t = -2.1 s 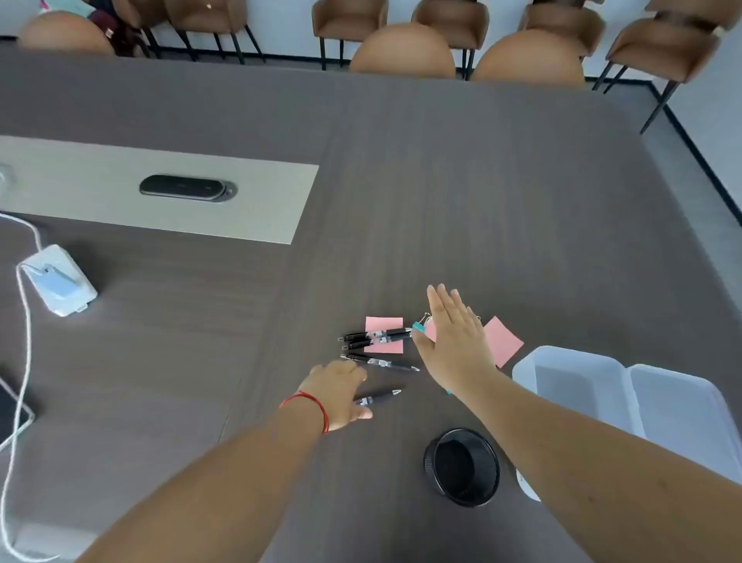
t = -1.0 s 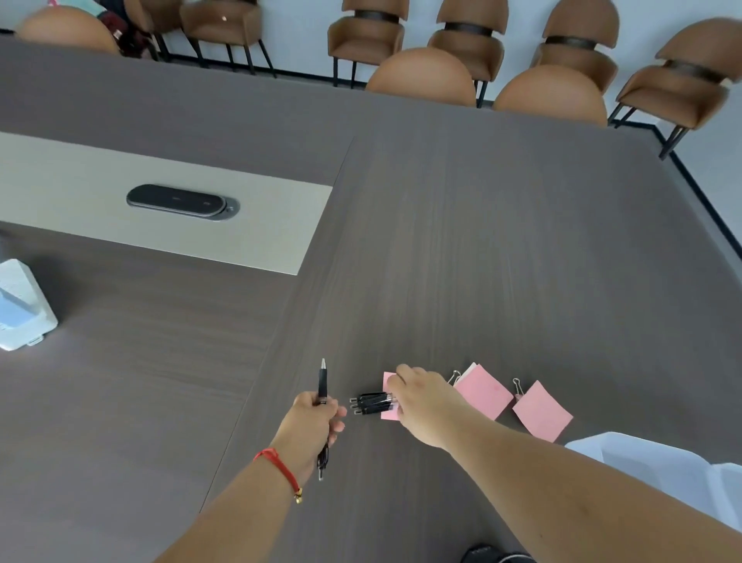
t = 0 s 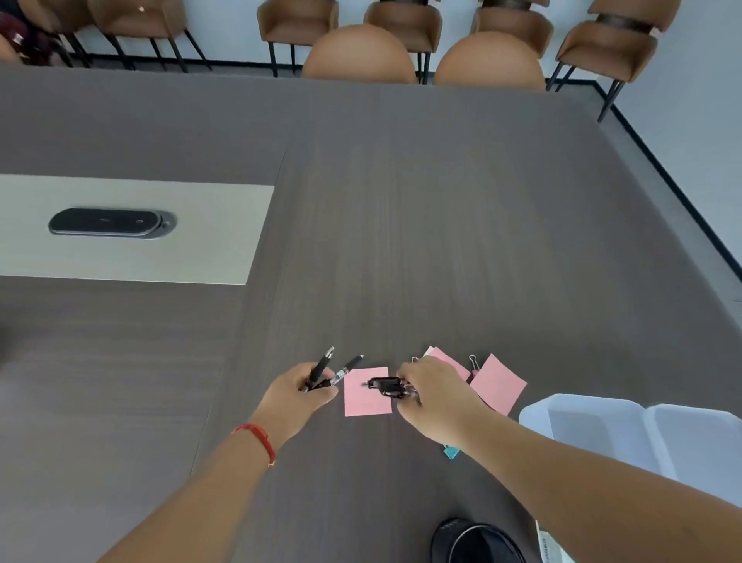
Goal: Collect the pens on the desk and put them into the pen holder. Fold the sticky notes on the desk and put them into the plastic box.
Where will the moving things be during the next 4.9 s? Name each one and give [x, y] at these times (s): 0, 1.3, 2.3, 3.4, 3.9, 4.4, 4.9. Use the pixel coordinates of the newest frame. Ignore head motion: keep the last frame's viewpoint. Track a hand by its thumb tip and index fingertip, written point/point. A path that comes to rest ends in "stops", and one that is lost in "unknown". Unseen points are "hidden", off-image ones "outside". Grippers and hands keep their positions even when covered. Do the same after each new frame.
black pen: [319, 369] [478, 557] hidden hidden hidden hidden hidden
bunch of black pens: [391, 385] outside [487, 562] stops
pink sticky note: [368, 392] [368, 392] [365, 384] [376, 374] [441, 375] [421, 367] [410, 372]
pink sticky note: [448, 362] [448, 362] [448, 362] [448, 362] [448, 362] [443, 397] [429, 391]
pink sticky note: [497, 384] [497, 384] [487, 379] [482, 398] [489, 399] [447, 380] [433, 392]
left hand: [335, 387]/[332, 380] [499, 556]/[508, 558] [409, 404]/[406, 409] [381, 364]/[370, 363] [442, 367]/[445, 353] [414, 377]/[419, 357] [403, 376]/[409, 348]
right hand: [407, 392]/[410, 395] outside [504, 409]/[498, 383] [508, 379]/[508, 362] [515, 373]/[510, 369] [471, 361]/[475, 361] [460, 368]/[456, 359]

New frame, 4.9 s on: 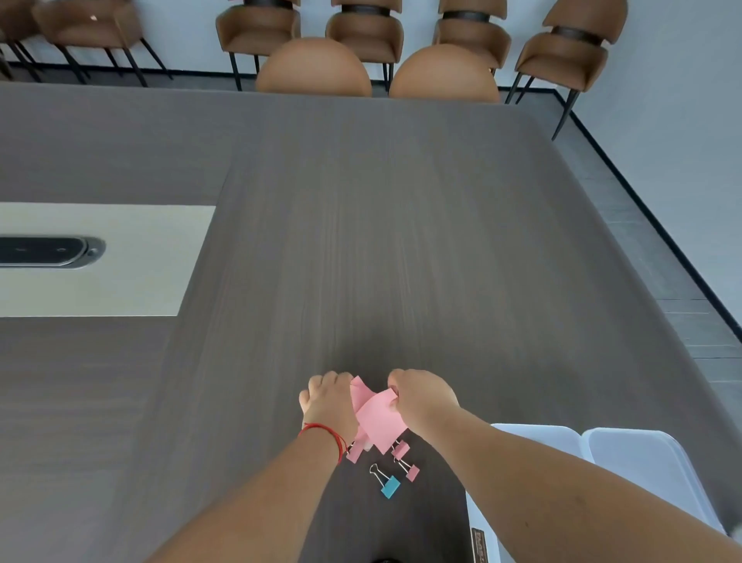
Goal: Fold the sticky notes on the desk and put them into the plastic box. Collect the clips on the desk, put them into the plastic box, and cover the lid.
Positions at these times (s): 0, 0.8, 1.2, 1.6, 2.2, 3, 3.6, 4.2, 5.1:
pink sticky note: [362, 397] [372, 387] [370, 404] [370, 422] [563, 456] [503, 474] [489, 468] [501, 471] [501, 471]
pink sticky note: [366, 425] [375, 390] [371, 406] [371, 422] [569, 459] [506, 476] [490, 469] [501, 471] [501, 471]
pink sticky note: [381, 419] [377, 393] [374, 406] [373, 422] [564, 457] [504, 475] [490, 468] [501, 471] [501, 471]
small pink binder clip: [419, 395] [419, 395] [419, 395] [419, 395] [419, 395] [419, 395] [419, 395] [419, 395] [409, 407]
left hand: [340, 410]/[350, 378] [376, 390]/[370, 385] [367, 409]/[365, 404] [365, 416]/[371, 421] [531, 456]/[530, 463] [485, 445]/[490, 439] [478, 433]/[494, 439] [330, 406]/[337, 387] [344, 463]/[354, 465]
right hand: [399, 398]/[397, 388] [390, 376]/[395, 371] [389, 393]/[382, 382] [383, 410]/[373, 405] [578, 448]/[577, 449] [514, 461]/[508, 454] [503, 454]/[520, 447] [456, 385]/[448, 371] [410, 423]/[417, 401]

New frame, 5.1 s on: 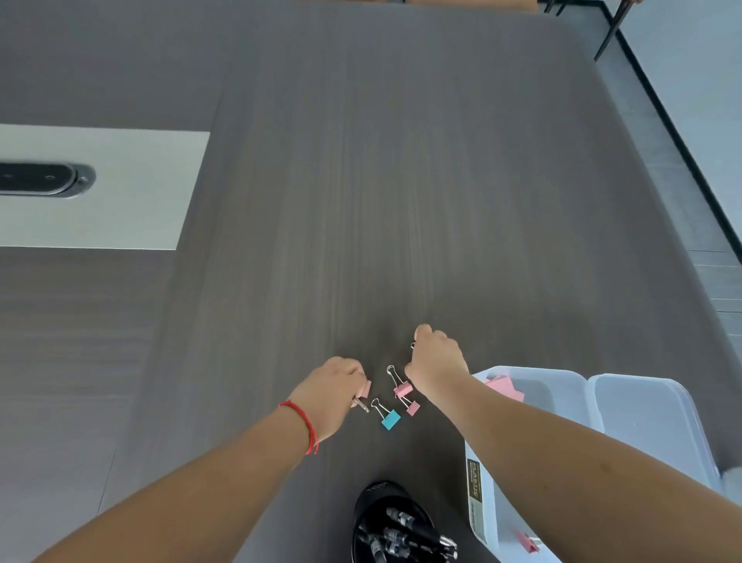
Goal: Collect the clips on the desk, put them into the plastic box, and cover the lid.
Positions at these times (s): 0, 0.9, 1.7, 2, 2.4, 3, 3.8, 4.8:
blue binder clip: [390, 419] [390, 419] [393, 414] [394, 413] [386, 408] [506, 360] [501, 458] [501, 458]
pink binder clip: [363, 390] [389, 359] hidden hidden hidden hidden hidden hidden
pink binder clip: [402, 388] [421, 373] [530, 477] [528, 475] [528, 475] [528, 475] [528, 475] hidden
small pink binder clip: [412, 407] [412, 407] [412, 407] [412, 407] [397, 403] [461, 447] [579, 526] hidden
small pink binder clip: [413, 346] hidden hidden hidden [561, 481] [561, 481] [561, 481] hidden
clear plastic box lid: [653, 427] [653, 427] [653, 427] [653, 427] [653, 427] [653, 427] [642, 458] [593, 456]
left hand: [347, 395]/[356, 397] [391, 366]/[380, 368] [507, 382]/[509, 375] [402, 427]/[400, 392] [390, 418]/[396, 413] [506, 370]/[524, 368] [533, 414]/[544, 412] [503, 386]/[494, 397]
right hand: [414, 361]/[421, 341] [425, 377]/[426, 379] [558, 494]/[546, 462] [558, 487]/[553, 455] [431, 436]/[412, 406] [446, 444]/[447, 436] [672, 514]/[701, 489] [582, 556]/[598, 477]

